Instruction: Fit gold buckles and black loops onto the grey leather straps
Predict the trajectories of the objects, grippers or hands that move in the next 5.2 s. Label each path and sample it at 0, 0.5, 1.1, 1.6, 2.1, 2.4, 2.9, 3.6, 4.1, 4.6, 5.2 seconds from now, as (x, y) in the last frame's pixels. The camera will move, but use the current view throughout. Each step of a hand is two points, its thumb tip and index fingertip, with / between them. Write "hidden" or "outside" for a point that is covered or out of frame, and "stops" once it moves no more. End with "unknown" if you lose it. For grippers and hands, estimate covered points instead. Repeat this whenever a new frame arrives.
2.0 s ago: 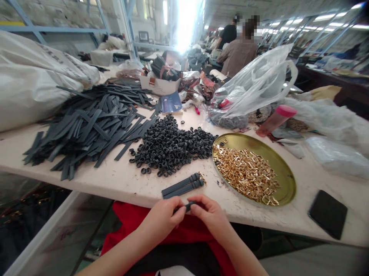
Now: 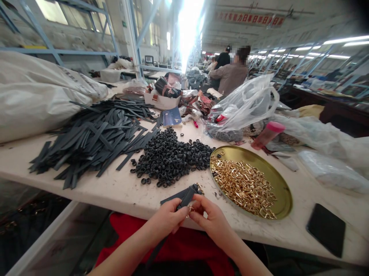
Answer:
grey leather strap: (174, 219) (179, 210) (178, 213) (183, 215) (179, 199) (174, 187) (180, 197) (175, 223) (181, 215) (182, 213) (177, 193)
gold buckle: (191, 207) (192, 202) (182, 208) (183, 214) (180, 200) (181, 203) (183, 209) (185, 218) (199, 211) (195, 214) (196, 197)
black loop: hidden hidden hidden hidden hidden (193, 167) (190, 193) (190, 224) (188, 216) (185, 214) hidden
left hand: (191, 205)/(187, 212) (180, 214)/(181, 223) (185, 215)/(184, 217) (186, 216)/(181, 221) (185, 201)/(184, 200) (180, 186)/(179, 191) (188, 199)/(187, 207) (184, 222)/(181, 217) (187, 221)/(186, 217) (186, 218)/(190, 206) (134, 150)/(132, 147)
right hand: (189, 212)/(188, 199) (194, 200)/(194, 197) (185, 211)/(183, 209) (189, 216)/(187, 216) (191, 188)/(187, 193) (193, 167)/(192, 169) (192, 192)/(192, 193) (191, 217)/(186, 223) (191, 210)/(194, 209) (190, 210)/(185, 211) (188, 188)/(187, 184)

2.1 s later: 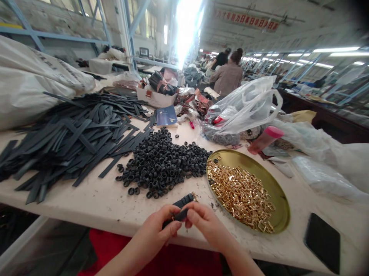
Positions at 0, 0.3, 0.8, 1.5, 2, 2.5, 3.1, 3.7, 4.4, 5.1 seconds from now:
grey leather strap: (172, 220) (167, 205) (172, 219) (166, 250) (174, 241) (176, 238) (171, 208) stops
grey leather strap: hidden hidden hidden hidden hidden hidden (121, 140) (154, 211) (155, 252) (166, 211)
gold buckle: (173, 218) (174, 222) (176, 231) (179, 244) (195, 232) (190, 235) (192, 212) (193, 196) stops
black loop: hidden (188, 175) (185, 213) (184, 258) (182, 242) (178, 239) hidden hidden hidden hidden
black loop: hidden hidden hidden hidden hidden hidden hidden hidden (191, 175) (189, 196)
left hand: (179, 222)/(178, 219) (173, 201)/(172, 207) (183, 221)/(181, 231) (177, 253)/(173, 245) (181, 254)/(180, 244) (180, 245)/(184, 227) (121, 154)/(119, 151) (149, 230)/(155, 220) (165, 221)/(171, 223) (172, 210)/(180, 208)
right hand: (186, 205)/(182, 210) (189, 175)/(188, 178) (187, 213)/(188, 212) (186, 250)/(180, 254) (186, 234)/(190, 231) (184, 234)/(178, 234) (183, 200)/(182, 195) (183, 222)/(174, 236) (192, 178)/(190, 179) (189, 195)/(192, 198)

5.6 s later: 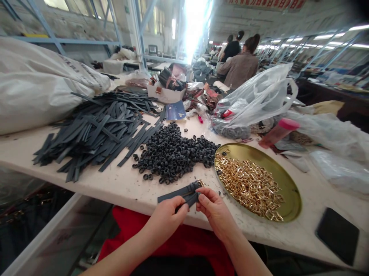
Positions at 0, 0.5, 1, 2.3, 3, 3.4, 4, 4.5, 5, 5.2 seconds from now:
grey leather strap: (181, 205) (191, 210) (186, 189) (185, 215) (181, 212) (183, 210) (180, 196) (181, 186) (186, 214) (185, 221)
gold buckle: hidden hidden hidden (199, 204) (186, 207) (186, 206) hidden hidden hidden hidden
black loop: hidden hidden hidden hidden hidden hidden hidden (197, 177) (199, 208) (201, 213)
left hand: (187, 206)/(185, 217) (192, 209)/(195, 206) (189, 188)/(189, 197) (190, 216)/(191, 225) (190, 213)/(189, 220) (188, 210)/(186, 218) (188, 196)/(189, 197) (187, 183)/(187, 189) (196, 213)/(195, 221) (195, 221)/(196, 230)
right hand: (200, 196)/(199, 193) (191, 214)/(193, 200) (219, 164)/(219, 165) (201, 202)/(196, 198) (193, 206)/(191, 210) (193, 209)/(192, 209) (203, 173)/(202, 177) (198, 176)/(198, 184) (203, 202)/(192, 206) (205, 206)/(194, 209)

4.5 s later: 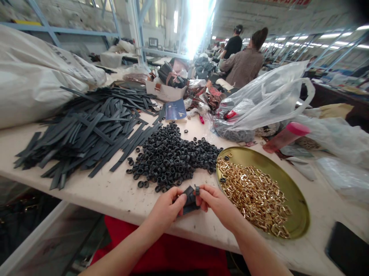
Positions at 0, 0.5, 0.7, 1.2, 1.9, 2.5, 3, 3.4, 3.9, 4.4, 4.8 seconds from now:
grey leather strap: (179, 200) (184, 239) (182, 250) (177, 248) (174, 236) (169, 243) (168, 263) (173, 254) (181, 249) (179, 274) outside
gold buckle: hidden hidden hidden hidden hidden (177, 236) (189, 256) (195, 252) (204, 237) hidden hidden
black loop: (197, 190) (200, 233) (202, 239) (191, 240) (186, 230) (183, 240) outside (200, 256) (191, 247) (185, 274) outside
left hand: (186, 198)/(185, 204) (196, 239)/(195, 249) (195, 251)/(196, 261) (187, 248)/(185, 259) (181, 237)/(183, 247) (178, 243)/(179, 230) (182, 261)/(178, 254) (187, 252)/(183, 251) (190, 258)/(186, 252) outside/(182, 271) outside
right hand: (199, 189)/(199, 198) (205, 227)/(191, 228) (207, 231)/(194, 232) (196, 237)/(190, 230) (193, 230)/(184, 226) (201, 236)/(186, 240) outside/(184, 262) (197, 245)/(192, 256) (195, 236)/(199, 242) (191, 269)/(190, 271) outside/(193, 275)

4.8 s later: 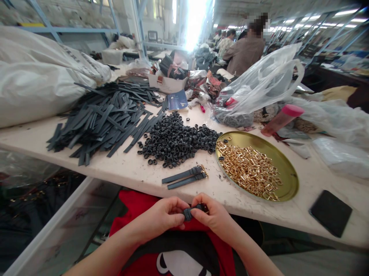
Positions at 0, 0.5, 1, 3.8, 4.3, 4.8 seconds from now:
grey leather strap: (184, 213) (187, 204) (185, 199) hidden hidden hidden
grey leather strap: hidden hidden hidden (112, 138) (143, 199) (165, 204)
black loop: (187, 214) (189, 204) (187, 199) hidden hidden hidden
black loop: hidden hidden hidden hidden (192, 154) (194, 174)
left hand: (189, 219)/(190, 213) (193, 203)/(188, 205) (186, 202)/(184, 213) (110, 133)/(106, 135) (154, 172)/(151, 173) (181, 185)/(182, 189)
right hand: (192, 211)/(194, 211) (193, 203)/(194, 205) (191, 198)/(191, 202) (193, 171)/(192, 168) (194, 156)/(192, 153) (197, 169)/(192, 171)

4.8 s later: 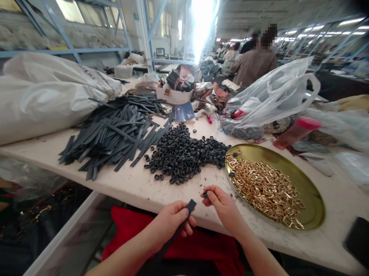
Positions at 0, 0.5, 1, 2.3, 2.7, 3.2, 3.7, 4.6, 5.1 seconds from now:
grey leather strap: (174, 233) (187, 204) (194, 206) (214, 193) (210, 196) (204, 206) (197, 213) (198, 195) (195, 193)
gold buckle: hidden hidden hidden (229, 182) (228, 189) (208, 204) (200, 210) hidden hidden
black loop: (205, 195) (194, 200) (202, 204) hidden hidden hidden hidden hidden hidden
black loop: hidden hidden hidden hidden hidden hidden hidden (220, 161) (213, 189)
left hand: (191, 210)/(192, 214) (193, 204)/(192, 215) (195, 210)/(198, 207) (214, 196)/(214, 205) (212, 198)/(212, 206) (213, 208)/(210, 214) (204, 214)/(201, 222) (203, 195)/(200, 202) (202, 192)/(201, 200)
right hand: (208, 190)/(203, 191) (194, 203)/(194, 201) (208, 204)/(209, 204) (232, 181)/(233, 187) (230, 184)/(227, 192) (213, 203)/(212, 208) (207, 214)/(208, 217) (220, 166)/(218, 167) (210, 191)/(212, 192)

